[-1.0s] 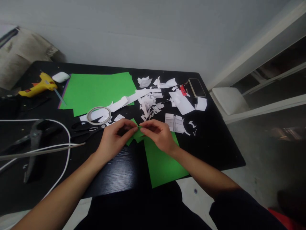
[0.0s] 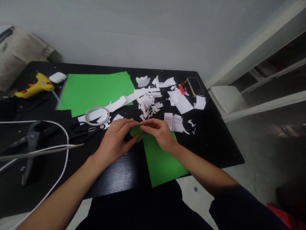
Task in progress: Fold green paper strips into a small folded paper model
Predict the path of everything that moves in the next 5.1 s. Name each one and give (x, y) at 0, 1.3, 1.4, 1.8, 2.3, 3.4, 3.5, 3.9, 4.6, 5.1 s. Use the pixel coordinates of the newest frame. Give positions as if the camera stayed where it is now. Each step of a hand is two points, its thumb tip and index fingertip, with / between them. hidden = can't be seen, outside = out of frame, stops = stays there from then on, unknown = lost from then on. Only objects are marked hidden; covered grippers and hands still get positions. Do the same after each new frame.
folded green paper strip: (136, 131) (135, 133) (135, 133) (135, 132) (132, 135) (136, 137) (136, 138) (136, 139) (137, 140) (137, 142)
left hand: (138, 134)/(139, 125) (137, 136)/(140, 127) (137, 135)/(140, 127) (137, 136)/(139, 126) (137, 136)/(138, 128) (133, 130)/(135, 127) (133, 130)/(135, 126) (133, 131)/(135, 128) (134, 129)/(133, 128) (137, 131)/(135, 134)
right hand: (140, 128)/(141, 123) (142, 126)/(141, 125) (140, 129)/(141, 125) (140, 130)/(142, 125) (138, 134)/(141, 128) (139, 131)/(141, 125) (139, 131)/(142, 124) (139, 131)/(142, 127) (138, 132)/(141, 126) (137, 135)/(139, 127)

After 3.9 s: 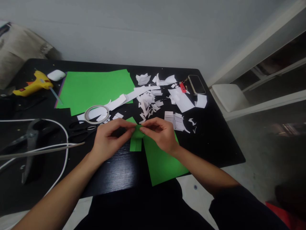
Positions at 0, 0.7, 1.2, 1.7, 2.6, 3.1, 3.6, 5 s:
left hand: (133, 129)/(135, 127) (134, 128)/(133, 127) (137, 130)/(135, 132) (130, 123)/(130, 127) (128, 124)/(128, 126) (129, 125)/(130, 127) (131, 125)/(131, 128) (133, 125)/(134, 128)
right hand: (139, 130)/(142, 126) (138, 131)/(141, 125) (137, 134)/(139, 126) (134, 137)/(141, 129) (134, 140)/(141, 132) (134, 136)/(140, 136) (133, 134)/(137, 132) (129, 141)/(132, 143)

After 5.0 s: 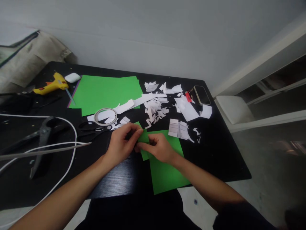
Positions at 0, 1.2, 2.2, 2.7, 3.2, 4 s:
left hand: (140, 130)/(140, 133) (139, 126)/(140, 125) (131, 117)/(132, 115) (144, 129)/(141, 132) (146, 135)/(144, 130) (144, 133)/(142, 130)
right hand: (135, 146)/(138, 148) (139, 144)/(141, 129) (141, 138)/(145, 136) (143, 135)/(146, 133) (147, 130)/(148, 130) (145, 133)/(148, 131)

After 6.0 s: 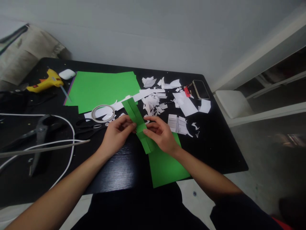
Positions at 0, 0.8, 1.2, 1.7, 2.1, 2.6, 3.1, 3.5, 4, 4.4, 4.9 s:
folded green paper strip: (139, 125) (143, 134) (144, 131) (143, 131) (146, 131) (142, 131) (143, 130) (143, 130) (142, 129) (141, 128) (139, 127)
left hand: (138, 124)/(138, 123) (140, 132)/(143, 125) (138, 136)/(144, 131) (139, 131)/(142, 125) (139, 134)/(145, 131) (142, 129)/(138, 127) (141, 129)/(141, 126) (140, 128)/(141, 125) (140, 127)/(139, 122) (141, 127)/(139, 122) (142, 129)/(142, 122)
right hand: (143, 131)/(144, 119) (148, 125)/(147, 121) (149, 122)/(150, 119) (149, 123)/(148, 119) (147, 125)/(149, 118) (149, 123)/(147, 123) (145, 127)/(146, 124) (145, 128)/(146, 124) (147, 125)/(148, 122) stops

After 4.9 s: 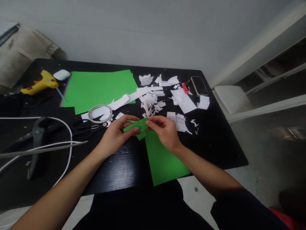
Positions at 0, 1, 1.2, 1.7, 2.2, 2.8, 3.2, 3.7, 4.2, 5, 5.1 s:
folded green paper strip: (137, 127) (141, 129) (142, 128) (137, 137) (134, 137) (138, 130) (141, 128) (141, 124) (140, 129) (141, 120) (139, 119)
left hand: (140, 128)/(139, 121) (140, 132)/(138, 124) (141, 133)/(138, 126) (140, 129)/(137, 122) (136, 121)/(135, 118) (135, 124)/(133, 120) (137, 127)/(135, 117) (138, 127)/(134, 121) (135, 128)/(135, 127) (139, 127)/(133, 125) (139, 128)/(131, 123)
right hand: (145, 121)/(147, 119) (146, 121)/(146, 118) (148, 117)/(146, 119) (151, 113)/(142, 127) (142, 127)/(138, 127) (141, 133)/(142, 122) (140, 128)/(142, 125) (141, 128)/(144, 126) (142, 132)/(143, 126) (141, 130)/(148, 123) (143, 128)/(147, 122)

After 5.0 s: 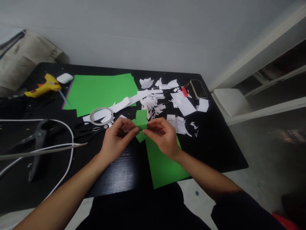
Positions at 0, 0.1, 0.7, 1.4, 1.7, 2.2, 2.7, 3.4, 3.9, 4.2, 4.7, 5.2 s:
folded green paper strip: (142, 123) (140, 122) (138, 131) (137, 133) (138, 132) (138, 132) (139, 131) stops
left hand: (140, 129)/(134, 128) (140, 130)/(132, 125) (140, 133)/(139, 129) (144, 138)/(140, 127) (144, 138)/(141, 127) (143, 137)/(141, 127) (143, 136)/(141, 125) (141, 136)/(140, 131) (141, 136)/(140, 132) (142, 136)/(140, 133) (140, 134)/(137, 131) (140, 134)/(136, 130)

